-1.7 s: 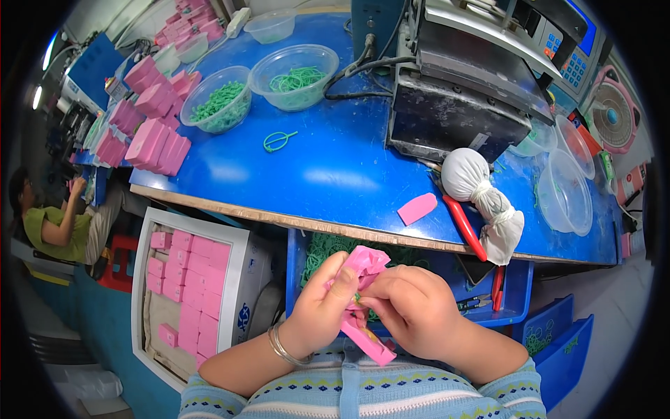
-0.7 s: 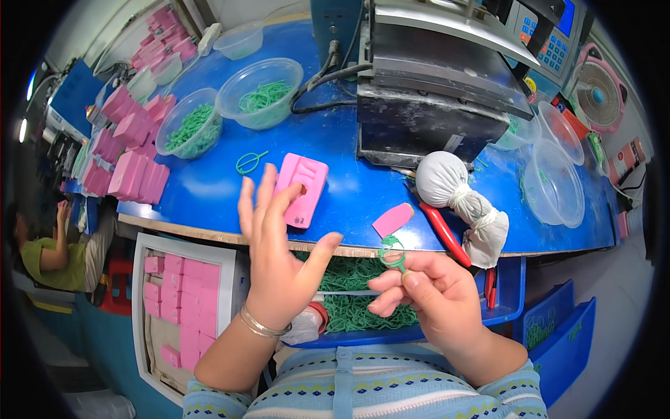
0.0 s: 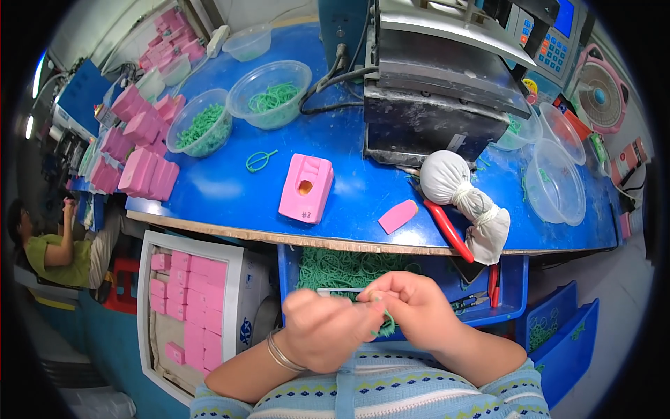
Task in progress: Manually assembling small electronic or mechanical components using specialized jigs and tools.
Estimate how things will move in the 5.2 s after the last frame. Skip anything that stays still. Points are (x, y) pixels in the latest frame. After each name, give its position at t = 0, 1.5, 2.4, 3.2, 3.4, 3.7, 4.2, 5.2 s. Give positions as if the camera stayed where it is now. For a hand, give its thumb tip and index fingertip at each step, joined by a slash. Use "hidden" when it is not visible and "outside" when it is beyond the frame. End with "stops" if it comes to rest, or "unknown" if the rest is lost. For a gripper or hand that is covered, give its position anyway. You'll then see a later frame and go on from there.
pink rubber mold: (306, 189) (320, 259) (346, 310) (365, 344) (367, 346) (365, 354) (358, 321) (364, 307)
flat pink mold insert: (398, 216) (394, 215) (357, 305) hidden hidden hidden hidden hidden
left hand: (368, 316)/(380, 309) (315, 278)/(311, 230) (338, 306)/(332, 270) (365, 341)/(364, 313) (365, 341)/(364, 319) (368, 355)/(367, 332) (354, 311)/(344, 290) (351, 300)/(351, 269)
right hand: (373, 295)/(358, 298) (431, 246)/(423, 221) (387, 312)/(361, 292) (357, 299)/(370, 295) (352, 307)/(368, 299) (356, 280)/(376, 307) (362, 316)/(362, 289) (371, 305)/(371, 275)

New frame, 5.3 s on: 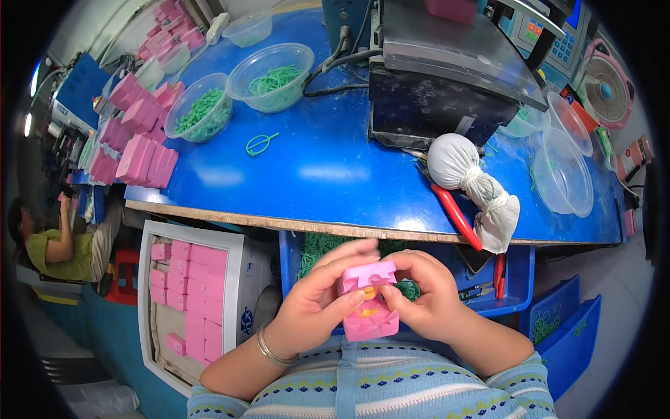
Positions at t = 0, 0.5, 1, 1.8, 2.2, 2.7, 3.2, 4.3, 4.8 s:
pink rubber mold: (368, 301) (370, 286) (363, 289) (309, 212) (345, 252) (378, 286) (504, 95) hidden hidden
pink rubber mold: (450, 10) (450, 10) (450, 10) (444, 231) (309, 182) (301, 177) (312, 180) (134, 288) (181, 312)
clear plastic plate: hidden hidden hidden (410, 254) (353, 299) (377, 276) (479, 200) hidden hidden
left hand: (363, 293)/(369, 254) (374, 317)/(373, 257) (358, 315)/(364, 265) (354, 270)/(269, 154) (343, 228)/(299, 149) (374, 337)/(365, 322) (322, 221)/(293, 174) (146, 292)/(118, 284) (191, 316)/(178, 311)
right hand: (380, 293)/(378, 265) (377, 308)/(396, 280) (384, 303)/(383, 257) (467, 306)/(419, 270) (407, 341)/(366, 308) (393, 334)/(372, 323) (565, 291)/(503, 215) unknown

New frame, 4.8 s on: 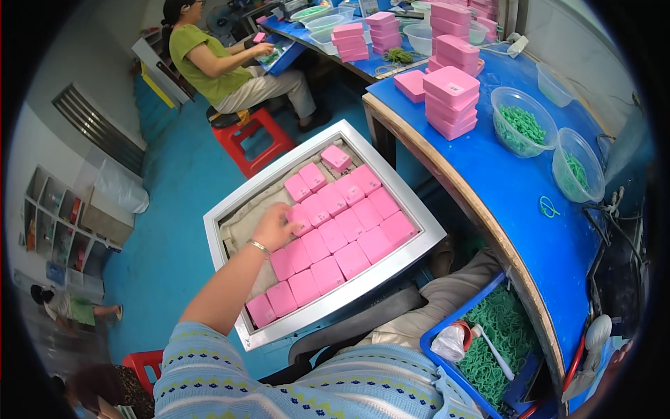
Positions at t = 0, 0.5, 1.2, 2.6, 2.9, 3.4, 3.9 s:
pink rubber mold: (266, 228) (261, 214) (519, 364) (517, 404) (530, 362) (519, 381) (517, 366)
pink mold insert with yellow plug: hidden hidden (515, 369) (562, 333) stops
green wax ring: hidden hidden hidden hidden (523, 344) (508, 373) (501, 359)
left hand: (302, 230)/(291, 213) (272, 217)/(256, 201) (500, 403)/(538, 362) (529, 360)/(526, 342) (538, 314)/(533, 335) (521, 321)/(525, 352) (516, 300)/(520, 347)

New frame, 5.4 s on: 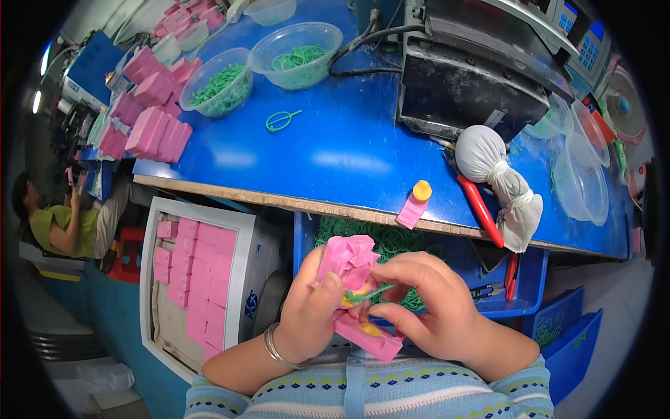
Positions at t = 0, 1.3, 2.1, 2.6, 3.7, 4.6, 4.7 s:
pink rubber mold: (356, 296) (332, 148) stops
green wax ring: (363, 295) (379, 267) (396, 294) (398, 291) (367, 274) (366, 280) (367, 281)
white cloth powder pouch: (500, 179) (500, 179) (500, 179) (500, 179) (500, 179) (473, 178) (472, 177)
left hand: (329, 274)/(360, 250) (390, 282)/(388, 264) (378, 296)/(387, 281) (378, 296)/(387, 282) (369, 284)/(356, 277) stops
right hand: (377, 309)/(380, 288) (403, 288)/(394, 286) (403, 294)/(408, 280) (403, 292)/(411, 279) (464, 241)/(479, 224) (523, 176)/(523, 162) (517, 172)/(521, 161)

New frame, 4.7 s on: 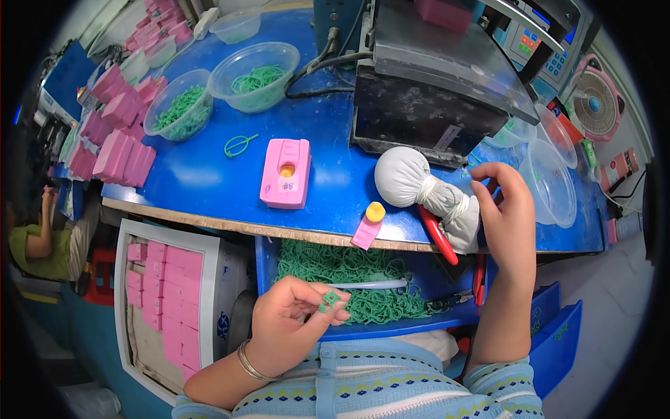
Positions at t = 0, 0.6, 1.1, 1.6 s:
green wax ring: (329, 301) (335, 303) (341, 302) (344, 305)
red-handled cutters: (433, 228) (426, 234) (419, 244) (419, 244)
thin wooden-handled tool: hidden (439, 183) (439, 183) (451, 192)
left hand: (334, 305)/(318, 298) (336, 309)/(328, 301) (341, 308)/(331, 288) (340, 309)/(354, 284)
right hand: (477, 184)/(480, 172) (465, 196)/(475, 187) (475, 204)/(485, 197) (483, 212)/(491, 206)

